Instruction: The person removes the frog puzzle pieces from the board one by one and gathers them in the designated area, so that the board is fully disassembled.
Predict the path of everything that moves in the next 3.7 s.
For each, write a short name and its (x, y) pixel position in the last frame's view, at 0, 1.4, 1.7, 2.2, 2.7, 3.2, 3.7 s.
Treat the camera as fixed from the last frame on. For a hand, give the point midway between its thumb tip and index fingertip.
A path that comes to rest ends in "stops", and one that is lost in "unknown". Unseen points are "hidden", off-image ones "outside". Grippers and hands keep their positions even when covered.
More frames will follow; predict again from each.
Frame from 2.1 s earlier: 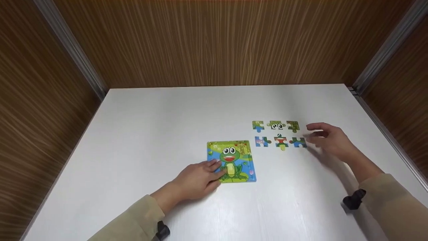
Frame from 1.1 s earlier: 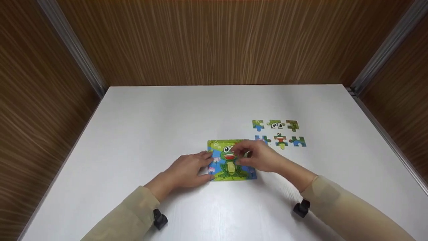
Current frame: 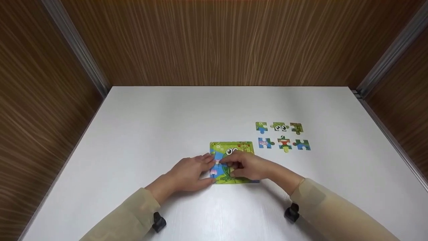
puzzle corner piece with lotus and lily pad: (218, 174) (219, 174) (219, 173) (220, 171) (223, 168) (224, 165) hidden

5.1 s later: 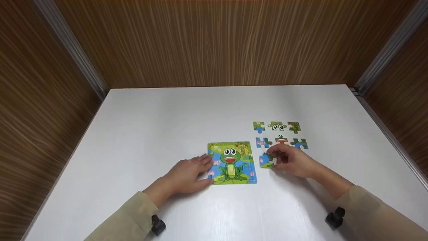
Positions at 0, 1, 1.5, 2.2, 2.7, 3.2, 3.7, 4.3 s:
right hand: (273, 160) (273, 161) (273, 161) (273, 161) (267, 158) (246, 165) (241, 169) (241, 172)

